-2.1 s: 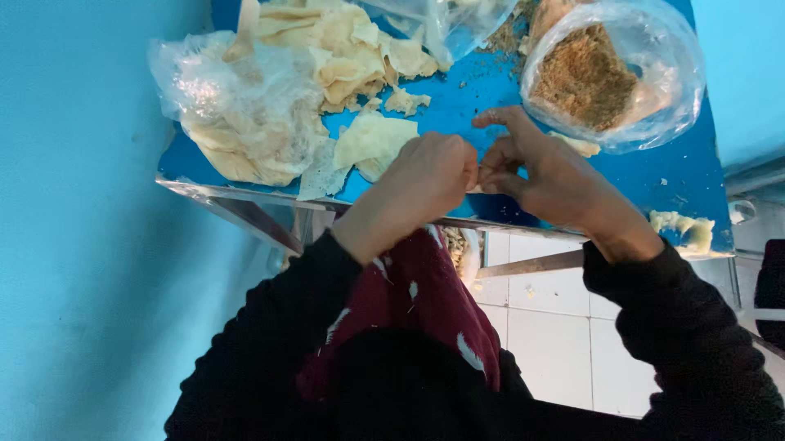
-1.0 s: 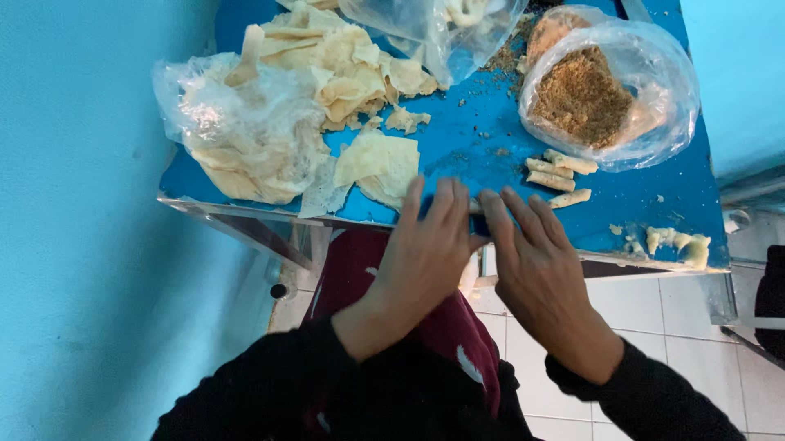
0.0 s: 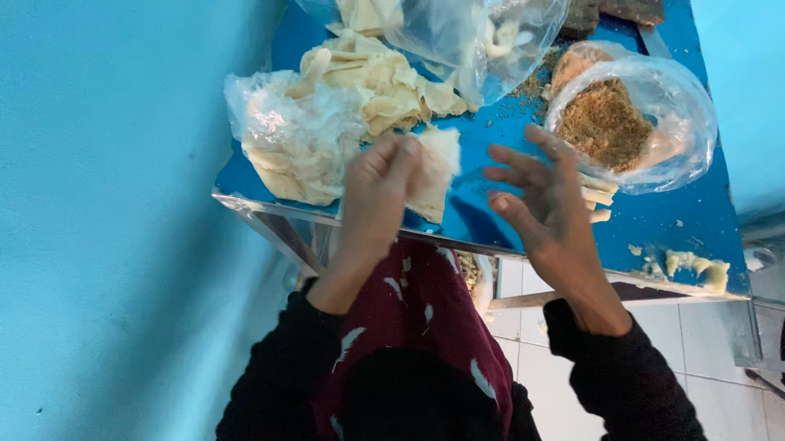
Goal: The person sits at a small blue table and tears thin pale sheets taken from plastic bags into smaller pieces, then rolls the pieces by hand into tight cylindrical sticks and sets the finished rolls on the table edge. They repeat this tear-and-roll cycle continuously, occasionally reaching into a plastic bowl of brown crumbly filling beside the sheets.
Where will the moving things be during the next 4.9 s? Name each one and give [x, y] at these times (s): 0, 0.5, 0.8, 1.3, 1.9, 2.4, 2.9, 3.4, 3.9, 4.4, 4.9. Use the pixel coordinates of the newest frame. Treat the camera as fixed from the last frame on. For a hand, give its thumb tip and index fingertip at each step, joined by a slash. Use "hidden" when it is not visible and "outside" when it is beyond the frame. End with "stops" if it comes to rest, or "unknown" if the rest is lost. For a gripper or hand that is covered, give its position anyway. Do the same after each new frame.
thin pale pastry wrapper: [433, 159] [521, 209] [508, 214] [498, 218] stops
left hand: [413, 141]/[426, 158] [475, 191]/[484, 195] [506, 201]/[520, 206] [495, 233]/[502, 206] [491, 247]/[499, 222] [480, 243]/[491, 222] [460, 242]/[471, 221] [466, 248]/[476, 228] [471, 231]/[478, 213] [473, 232]/[474, 214] [468, 227]/[458, 211]
right hand: [498, 198]/[527, 137] [555, 197]/[586, 147] [534, 236]/[567, 172] [606, 234]/[613, 186] [732, 318]/[699, 270] [608, 239]/[564, 213] [532, 212]/[494, 183] [607, 135]/[597, 103] [580, 127]/[569, 88] [590, 148]/[598, 100] [592, 144]/[620, 89]

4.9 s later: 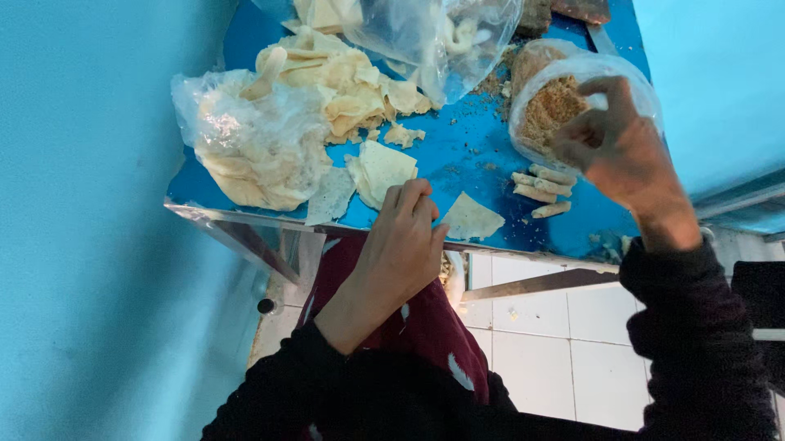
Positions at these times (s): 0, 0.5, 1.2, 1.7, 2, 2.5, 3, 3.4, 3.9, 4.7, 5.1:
thin pale pastry wrapper: hidden hidden hidden hidden hidden hidden hidden hidden [395, 170] [392, 177] [412, 146]
left hand: [445, 231]/[434, 216] [448, 229]/[443, 221] [461, 236]/[470, 225] [468, 240]/[473, 229] [471, 223]/[472, 217] [464, 230]/[468, 217] [472, 204]/[470, 201] [463, 241]/[467, 231] [468, 236]/[462, 198] [381, 205]/[386, 182] [364, 192]/[369, 169]
right hand: [557, 145]/[582, 93] [504, 238]/[476, 205] [525, 236]/[523, 185] [505, 240]/[499, 192] [493, 228]/[487, 172] [501, 231]/[497, 181] [498, 214]/[488, 164] [500, 229]/[498, 180] [512, 240]/[490, 197] [460, 201]/[475, 148] [436, 144]/[447, 102]

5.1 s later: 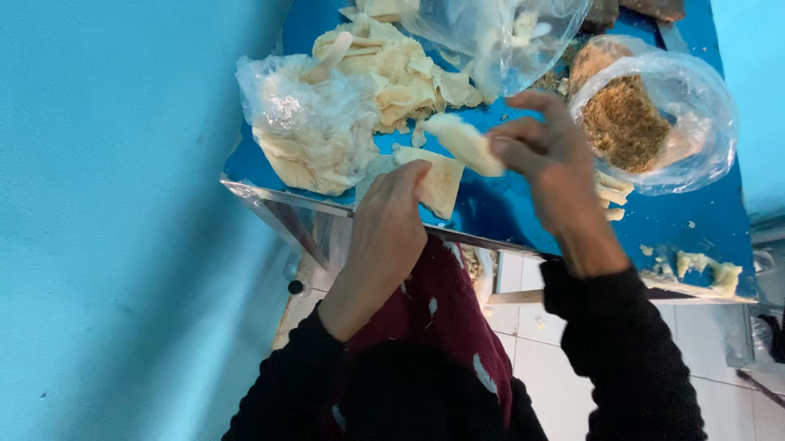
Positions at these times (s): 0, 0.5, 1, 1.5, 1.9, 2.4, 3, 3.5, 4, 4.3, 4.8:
thin pale pastry wrapper: [466, 143] [497, 212] [505, 224] [501, 222] [503, 224] [548, 227] [533, 242] [598, 197] [530, 229] [550, 185] [506, 201]
pale pastry sheet piece: hidden hidden hidden hidden hidden [429, 152] [393, 159] stops
left hand: [417, 186]/[424, 164] [487, 221]/[494, 211] [514, 236]/[520, 225] [518, 243]/[509, 233] [511, 243]/[498, 228] [429, 176]/[423, 149] [510, 230]/[513, 224] [450, 180]/[445, 165] [525, 224]/[525, 232] [542, 199]/[539, 183] [496, 240]/[506, 224]
right hand: [495, 143]/[510, 99] [533, 225]/[551, 187] [537, 238]/[562, 202] [537, 244]/[552, 202] [526, 243]/[548, 194] [578, 224]/[589, 190] [565, 236]/[584, 195] [629, 198]/[639, 153] [565, 241]/[569, 180] [598, 200]/[634, 148] [747, 284]/[730, 251]

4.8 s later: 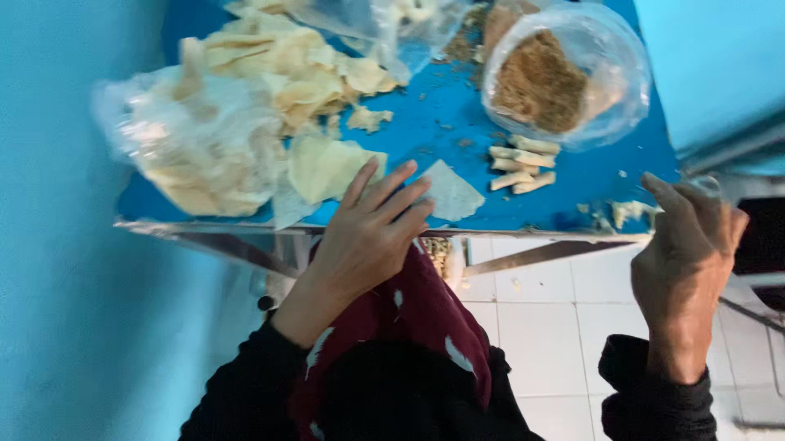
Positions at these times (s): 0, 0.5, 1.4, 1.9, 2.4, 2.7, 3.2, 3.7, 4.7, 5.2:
bunch of torn pastry sheets: [313, 77] [313, 77] [313, 77] [282, 42] [325, 44] [336, 27] [350, 47] [360, 12] [353, 60] [357, 53]
left hand: [421, 226]/[427, 208] [439, 230]/[447, 198] [403, 216]/[408, 188] [385, 203]/[388, 177] [315, 155]/[321, 118] [260, 9]/outside [280, 22]/outside outside [283, 0]/[304, 61] [318, 35]/[329, 36]
right hand: [670, 223]/[649, 194] [682, 280]/[652, 228] [456, 152]/[436, 138] [298, 47]/[283, 21] outside outside outside [346, 7]/outside [338, 99]/outside [359, 64]/[342, 4]

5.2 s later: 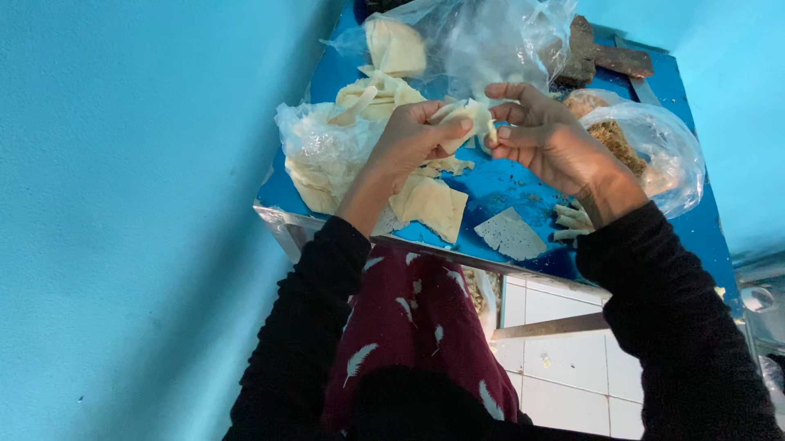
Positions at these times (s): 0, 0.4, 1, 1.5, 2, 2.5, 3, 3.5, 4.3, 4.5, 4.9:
translucent pastry offcut: [386, 215] [386, 215] [386, 215] [386, 215] [386, 215] [397, 212] [396, 220] [412, 202] [446, 162] [439, 162] [423, 170]
large clear plastic bag of pastry scraps: [497, 44] [497, 44] [497, 44] [501, 51] [506, 71] stops
bunch of torn pastry sheets: [466, 123] [463, 125] [440, 126] [438, 126] [431, 108] [418, 113] stops
left hand: [481, 112]/[478, 112] [488, 130]/[484, 119] [446, 100]/[449, 86] [431, 74]/[431, 56] [415, 66]/[418, 37] [388, 215]/[382, 198] [383, 237]/[382, 227] [410, 196]/[413, 195] [465, 162]/[463, 159] [457, 157]/[453, 156] [430, 176]/[437, 164]
right hand: [498, 133]/[488, 93] [485, 159]/[493, 109] [486, 146]/[502, 107] [523, 115]/[509, 99] [423, 152]/[415, 132] [439, 128]/[436, 106] [446, 129]/[441, 97] [475, 205]/[470, 173] [588, 218]/[581, 191] [619, 201]/[614, 174] [514, 181]/[503, 167]

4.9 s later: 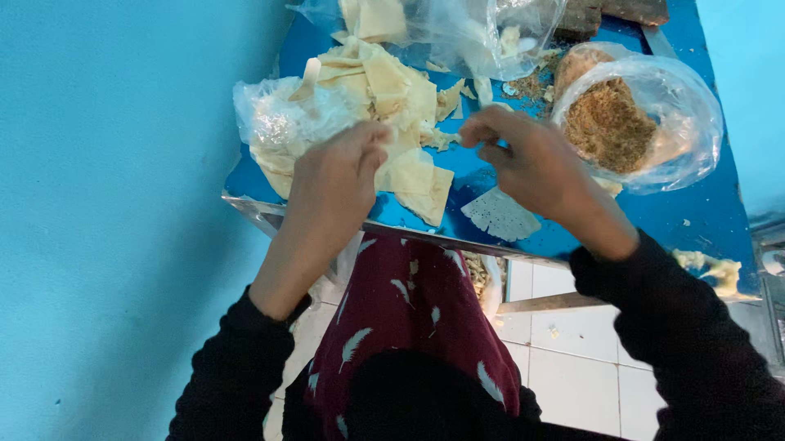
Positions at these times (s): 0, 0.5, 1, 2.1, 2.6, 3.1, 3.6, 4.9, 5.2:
thin pale pastry wrapper: [500, 214] [500, 214] [500, 214] [500, 214] [500, 214] [500, 207] [504, 197] [495, 201] [505, 207]
translucent pastry offcut: [388, 145] [382, 168] [378, 185] stops
plastic bag of pale paste with a spoon: [292, 130] [292, 130] [274, 112] [249, 122] stops
bunch of torn pastry sheets: [402, 88] [402, 88] [408, 69] [423, 86] stops
small pastry strip: hidden hidden hidden [424, 119] [504, 192] [501, 214] [493, 210] hidden hidden
left hand: [380, 153]/[388, 137] [366, 175]/[383, 142] [332, 153]/[324, 120] [417, 111]/[417, 113] [490, 184]/[482, 185] [487, 207]/[477, 201] [475, 183]/[466, 185] [461, 200]/[467, 188] [468, 205]/[482, 187]
right hand: [484, 152]/[470, 137] [428, 98]/[405, 75] [426, 78]/[409, 49] [437, 127]/[441, 92] [525, 193]/[528, 158] [520, 210]/[520, 174] [616, 120]/[629, 87] [530, 213]/[514, 180] [551, 219]/[537, 190]

